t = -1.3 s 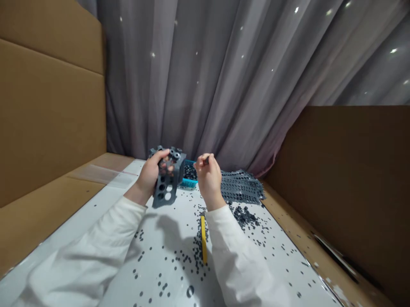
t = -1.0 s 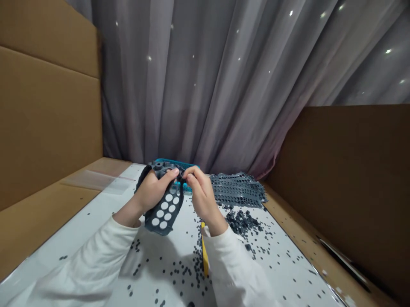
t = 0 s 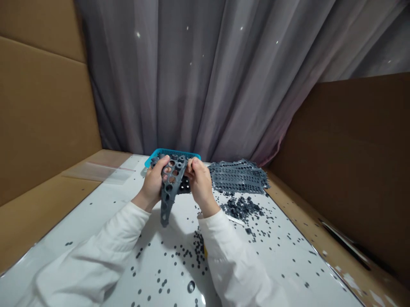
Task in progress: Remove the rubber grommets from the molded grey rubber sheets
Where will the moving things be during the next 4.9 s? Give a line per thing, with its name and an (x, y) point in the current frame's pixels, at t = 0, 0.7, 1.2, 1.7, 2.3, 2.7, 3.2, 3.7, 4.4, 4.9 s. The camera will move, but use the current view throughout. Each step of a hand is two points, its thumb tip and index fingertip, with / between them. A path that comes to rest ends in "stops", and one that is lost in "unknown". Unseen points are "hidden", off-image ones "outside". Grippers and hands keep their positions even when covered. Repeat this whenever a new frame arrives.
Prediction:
grey perforated rubber grommet sheet: (172, 182) (171, 185) (149, 206) (124, 202) (149, 227) (144, 234) (126, 230) (130, 223) (135, 214) (128, 232)
left hand: (172, 155)/(165, 170) (183, 169)/(172, 177) (165, 166)/(146, 185) (137, 193)/(132, 198) (153, 210)/(155, 212) (153, 212)/(155, 219) (138, 193)/(144, 202) unknown
right hand: (197, 157)/(194, 173) (179, 172)/(183, 185) (184, 163)/(187, 179) (185, 156)/(184, 162) (164, 162)/(165, 162) (147, 218)/(161, 214) (142, 192)/(150, 206) (158, 179)/(156, 191) (147, 203)/(154, 209) (147, 197)/(152, 210)

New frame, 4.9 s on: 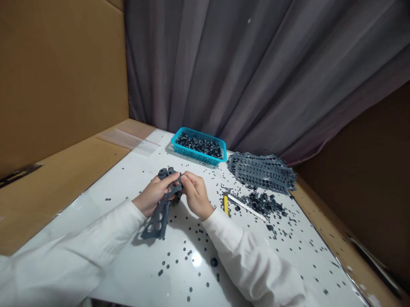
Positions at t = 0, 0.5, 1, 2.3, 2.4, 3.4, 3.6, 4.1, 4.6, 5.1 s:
grey perforated rubber grommet sheet: (163, 203) (152, 183) (157, 184) (157, 188) (156, 190) (152, 183) (159, 184) (156, 182) (160, 176) (164, 182)
left hand: (181, 172)/(173, 183) (156, 152)/(149, 169) (170, 167)/(168, 177) (169, 168)/(166, 175) (170, 168)/(164, 177) (160, 162)/(157, 170) (169, 170)/(161, 178) (162, 162)/(156, 172) (166, 169)/(167, 169) (172, 175)/(172, 173)
right hand: (181, 174)/(184, 188) (184, 143)/(182, 155) (175, 169)/(177, 181) (171, 166)/(174, 177) (172, 163)/(175, 174) (162, 166)/(172, 174) (172, 167)/(181, 173) (175, 152)/(182, 158) (209, 140)/(209, 146) unknown

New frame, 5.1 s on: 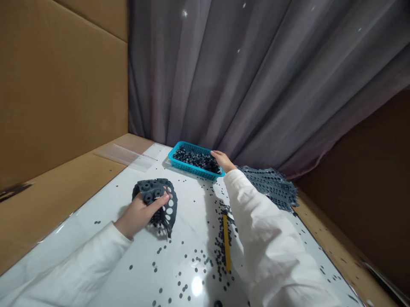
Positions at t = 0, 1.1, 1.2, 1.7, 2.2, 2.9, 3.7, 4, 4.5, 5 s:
grey perforated rubber grommet sheet: (159, 203) (163, 222) (163, 225) (161, 230) (149, 218) (163, 208) (125, 224) (155, 213) (155, 226) (150, 205)
left hand: (167, 195)/(168, 192) (173, 209)/(171, 215) (172, 209)/(173, 211) (174, 198)/(173, 205) (145, 175)/(145, 189) (170, 200)/(170, 202) (138, 167)/(128, 187) (163, 190)/(157, 203) (164, 191)/(150, 206) (155, 189)/(150, 199)

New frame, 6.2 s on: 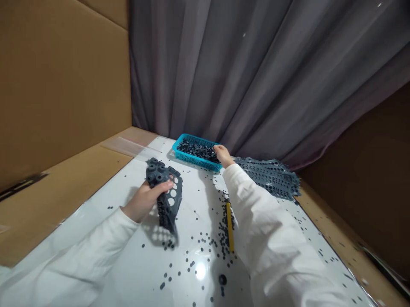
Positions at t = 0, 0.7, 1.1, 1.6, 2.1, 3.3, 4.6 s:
grey perforated rubber grommet sheet: (165, 193) (182, 200) (177, 200) (178, 203) (181, 206) outside hidden
left hand: (171, 182)/(170, 180) (175, 206)/(191, 189) (185, 198)/(180, 204) (186, 196)/(181, 204) (185, 191)/(185, 193) outside unknown

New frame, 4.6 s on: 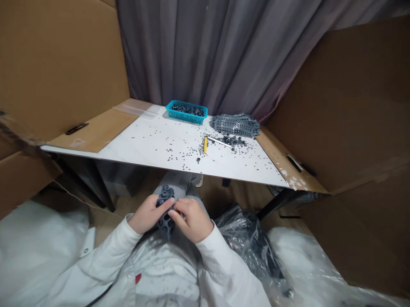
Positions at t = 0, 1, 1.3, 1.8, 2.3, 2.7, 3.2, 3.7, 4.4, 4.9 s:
grey perforated rubber grommet sheet: (166, 209) (170, 205) (171, 202) (175, 209) (170, 211) (167, 213) (167, 214) (169, 219) (167, 215) (168, 211)
left hand: (175, 201)/(168, 212) (170, 186)/(169, 200) (176, 195)/(176, 198) (183, 190)/(173, 202) unknown
right hand: (169, 212)/(177, 220) (183, 197)/(183, 204) (176, 200)/(181, 205) (187, 191)/(183, 207) (203, 186)/(195, 201) (201, 188)/(192, 202) (176, 201)/(179, 207) (186, 193)/(184, 202) (193, 193)/(190, 202) (182, 201)/(182, 204)

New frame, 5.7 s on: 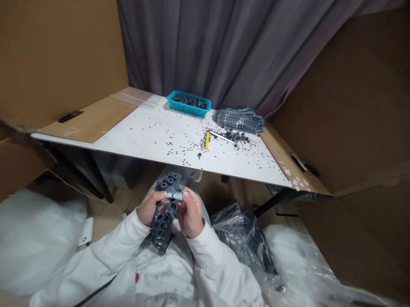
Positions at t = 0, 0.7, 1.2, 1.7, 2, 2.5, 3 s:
grey perforated rubber grommet sheet: (165, 210) (161, 190) (169, 141) (174, 128) (174, 126) (177, 124) (177, 128)
left hand: (170, 192)/(161, 202) (160, 177)/(157, 181) (170, 131)/(168, 130) (179, 110)/(180, 111) (179, 110)/(180, 115) (187, 113)/(181, 120) (176, 100)/(173, 108)
right hand: (185, 191)/(186, 203) (199, 167)/(195, 181) (204, 108)/(204, 114) (196, 98)/(199, 98) (184, 103)/(187, 105) (184, 111)/(187, 120) (204, 100)/(201, 111)

